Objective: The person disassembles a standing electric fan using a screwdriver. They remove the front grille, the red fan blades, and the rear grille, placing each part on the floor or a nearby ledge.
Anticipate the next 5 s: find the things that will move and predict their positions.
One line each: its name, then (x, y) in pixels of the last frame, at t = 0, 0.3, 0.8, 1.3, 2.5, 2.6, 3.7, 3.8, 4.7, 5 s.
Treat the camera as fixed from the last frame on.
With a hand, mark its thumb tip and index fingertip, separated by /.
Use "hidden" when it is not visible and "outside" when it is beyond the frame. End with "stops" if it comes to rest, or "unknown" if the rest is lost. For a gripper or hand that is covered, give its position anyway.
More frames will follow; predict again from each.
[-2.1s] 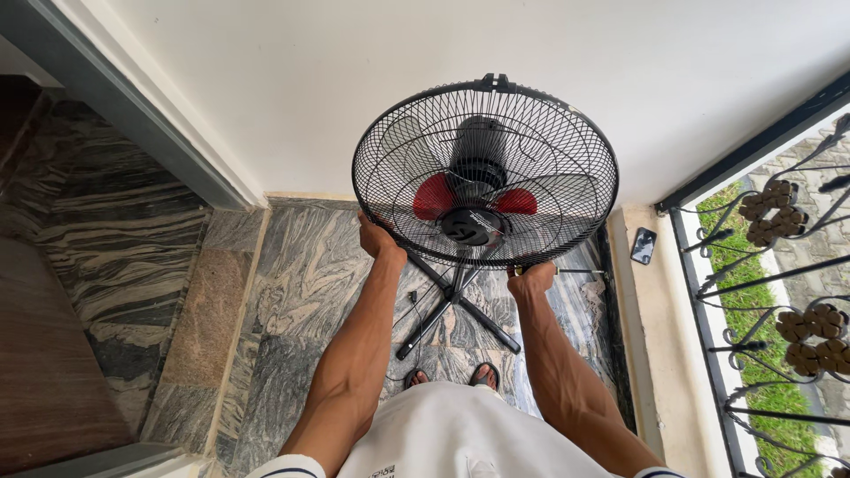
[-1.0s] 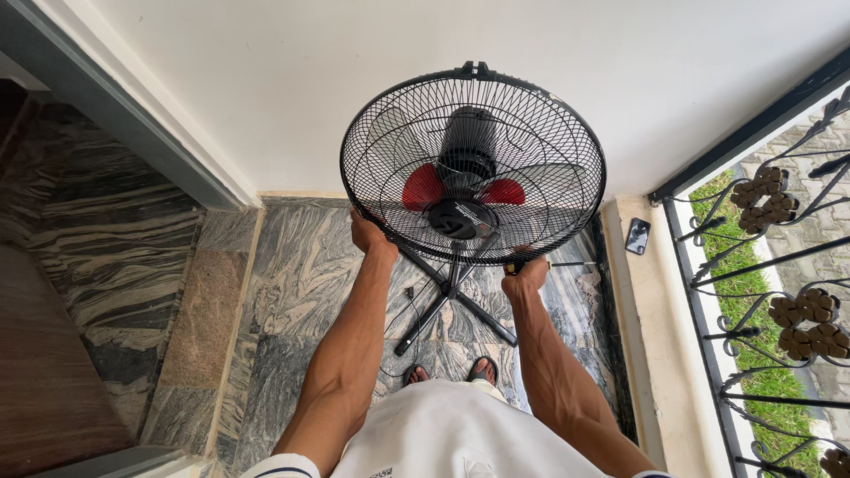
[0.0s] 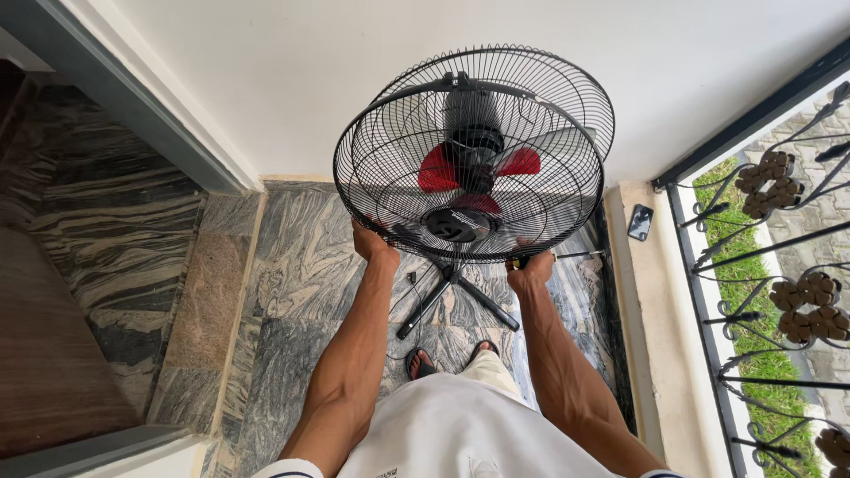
black wire front fan grille: (465, 186) (477, 219) (517, 325) (529, 327) (323, 304) (315, 300) (308, 274) (310, 272) (319, 262) (319, 262)
yellow and black screwdriver: (545, 259) (556, 280) (604, 343) (649, 341) (420, 277) (410, 272) (358, 290) (360, 291) (388, 287) (437, 311)
left hand: (352, 218)/(366, 213) (355, 235)/(374, 225) (405, 259)/(416, 253) (401, 264)/(431, 271) (252, 353)/(230, 329) (255, 347)/(230, 330) (309, 315)/(293, 326) (309, 311)/(297, 326) (354, 280)/(350, 275) (383, 267)/(383, 257)
right hand: (536, 247)/(527, 240) (551, 265)/(544, 259) (622, 334)/(610, 312) (669, 320)/(652, 313) (410, 259)/(398, 270) (400, 257)/(392, 270) (352, 281)/(352, 283) (352, 280)/(352, 283) (376, 291)/(378, 298) (421, 310)/(423, 313)

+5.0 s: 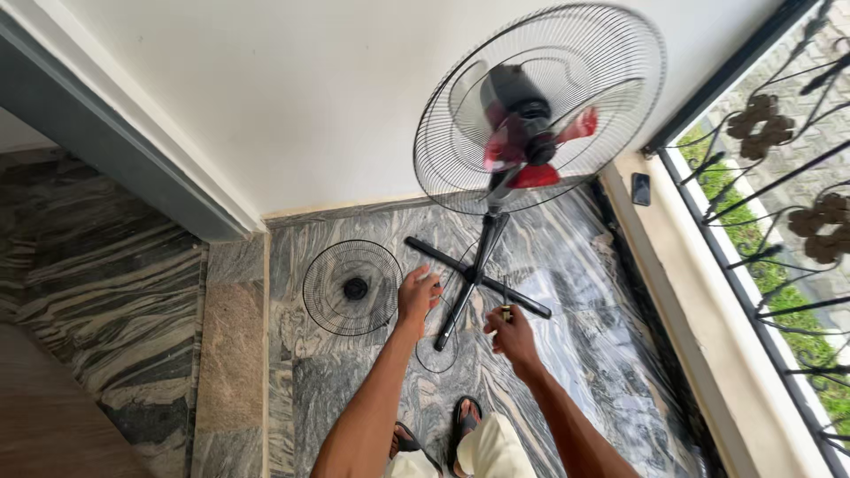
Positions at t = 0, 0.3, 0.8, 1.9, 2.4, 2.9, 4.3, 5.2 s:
yellow and black screwdriver: (506, 309) (551, 288) (536, 226) (477, 164) (484, 165) (489, 175) (507, 182) (508, 181)
round black blade cap nut: (541, 149) (541, 149) (541, 149) (555, 174) (561, 175) stops
left hand: (433, 275)/(427, 266) (490, 224)/(485, 215) (548, 216)/(552, 212) (502, 154)/(499, 154) (505, 163)/(504, 155) (513, 167)/(511, 160) (524, 183)/(520, 173) (526, 183)/(520, 176)
right hand: (490, 311)/(490, 314) (547, 288)/(542, 287) (553, 248)/(548, 230) (552, 175)/(572, 176) (562, 174)/(573, 175) (574, 171)/(575, 182) (578, 174)/(575, 186) (571, 178)/(573, 187)

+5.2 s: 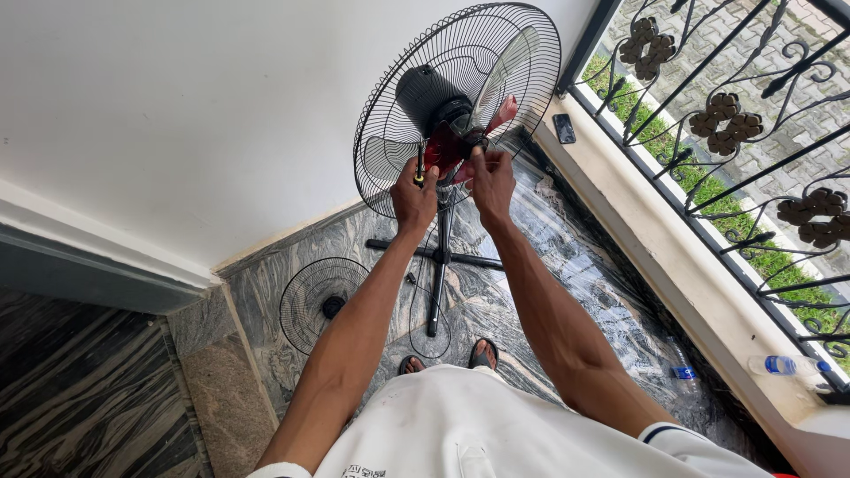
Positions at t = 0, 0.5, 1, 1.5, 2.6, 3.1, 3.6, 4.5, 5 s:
yellow and black screwdriver: (420, 171) (421, 172) (421, 172) (421, 172) (420, 171) (420, 173) (415, 175) (410, 215) (366, 292)
round black blade cap nut: (477, 143) (478, 144) (478, 145) (480, 146) (477, 144) (482, 149) (484, 164) (477, 181) (420, 232)
left hand: (435, 168)/(429, 162) (435, 168)/(429, 164) (435, 167)/(429, 163) (436, 166)/(429, 162) (436, 166)/(430, 163) (436, 168)/(430, 161) (433, 168)/(426, 159) (424, 209)/(424, 202) (378, 276)/(379, 272)
right hand: (475, 150)/(484, 156) (475, 151)/(486, 157) (472, 155)/(484, 156) (472, 155)/(489, 154) (473, 154)/(486, 154) (483, 159)/(491, 158) (488, 179)/(484, 167) (482, 198)/(478, 180) (428, 234)/(415, 226)

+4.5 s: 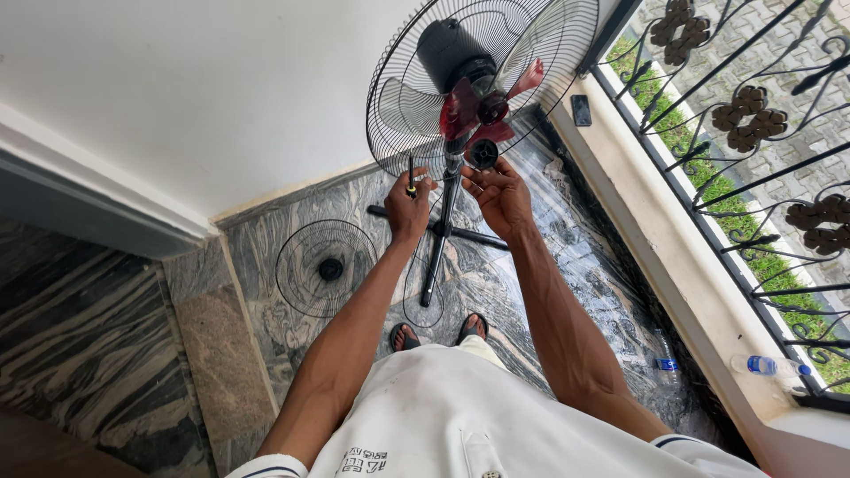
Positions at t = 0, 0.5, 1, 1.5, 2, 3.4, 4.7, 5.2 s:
yellow and black screwdriver: (410, 185) (360, 259) (395, 277) (534, 250) (620, 231) (632, 231) (394, 227) (315, 176)
round black blade cap nut: (482, 154) (417, 204) (446, 230) (637, 246) (703, 288) (668, 261) stops
left hand: (426, 179)/(426, 171) (374, 244)/(374, 240) (407, 264)/(408, 261) (554, 247)/(554, 246) (636, 235)/(633, 230) (643, 236)/(637, 233) (415, 215)/(413, 213) (327, 157)/(324, 158)
right hand: (486, 172)/(484, 153) (429, 205)/(416, 196) (463, 243)/(448, 218) (649, 256)/(644, 246) (710, 296)/(709, 293) (651, 264)/(647, 265) (457, 185)/(449, 182) (396, 132)/(413, 127)

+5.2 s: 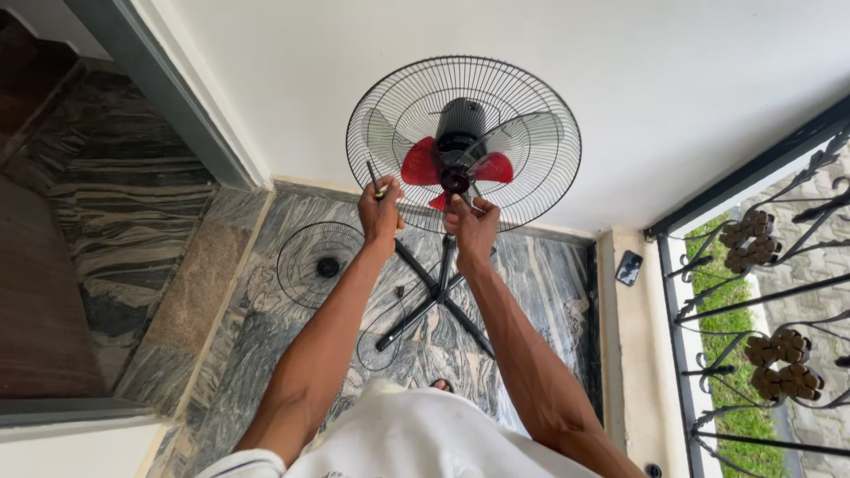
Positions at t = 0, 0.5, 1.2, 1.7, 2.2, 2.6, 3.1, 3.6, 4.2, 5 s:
yellow and black screwdriver: (379, 191) (375, 176) (381, 165) (386, 164) (384, 169) (382, 176) (380, 194) (387, 195) (431, 218) (399, 216)
red three-blade fan propeller: (456, 175) (455, 176) (459, 175) (460, 177) (456, 193) (449, 225) (449, 223) (467, 233) (466, 237) (475, 240)
left hand: (395, 183)/(394, 183) (388, 158)/(390, 165) (402, 159)/(407, 159) (407, 159)/(411, 159) (409, 166)/(411, 162) (407, 170)/(408, 167) (402, 185)/(404, 194) (412, 194)/(415, 197) (453, 232)/(455, 237) (423, 209)/(429, 228)
right hand: (457, 197)/(474, 201) (444, 181)/(466, 195) (449, 171)/(468, 194) (451, 172)/(468, 194) (449, 187)/(466, 205) (451, 227)/(459, 234) (467, 242)/(448, 229) (490, 248)/(471, 229) (485, 256)/(472, 228) (498, 259)/(484, 231)

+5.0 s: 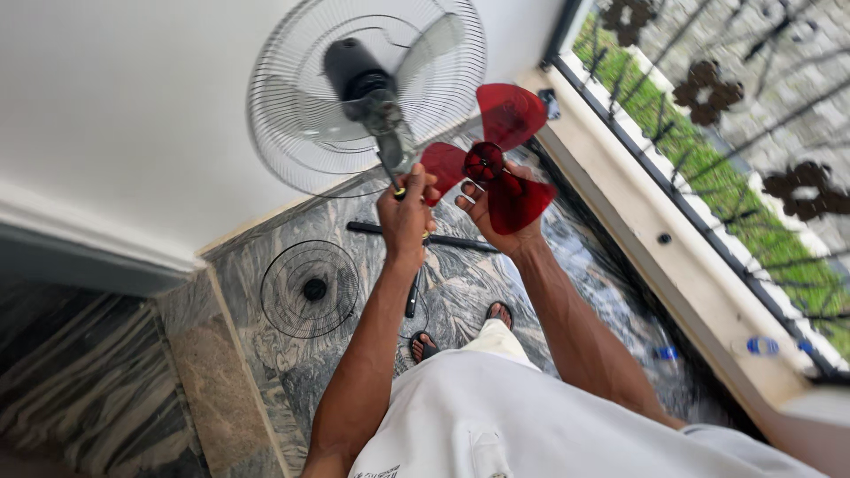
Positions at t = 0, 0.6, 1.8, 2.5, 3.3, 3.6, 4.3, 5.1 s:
yellow and black screwdriver: (398, 191) (522, 206) (603, 269) (628, 220) (370, 224) (336, 210) (307, 72) (353, 12)
red three-blade fan propeller: (485, 162) (632, 220) (654, 273) (717, 302) stops
left hand: (417, 169)/(432, 183) (543, 215)/(537, 211) (614, 277)/(610, 273) (650, 224)/(640, 230) (390, 203)/(390, 208) (352, 187)/(352, 188) (322, 49)/(300, 20) (316, 14)/(323, 2)
right hand: (513, 165)/(481, 151) (620, 233)/(613, 221) (635, 279)/(647, 281) (614, 273)/(609, 289) (448, 176)/(453, 165) (406, 148)/(440, 133) (389, 128)/(431, 133) (386, 120)/(427, 118)

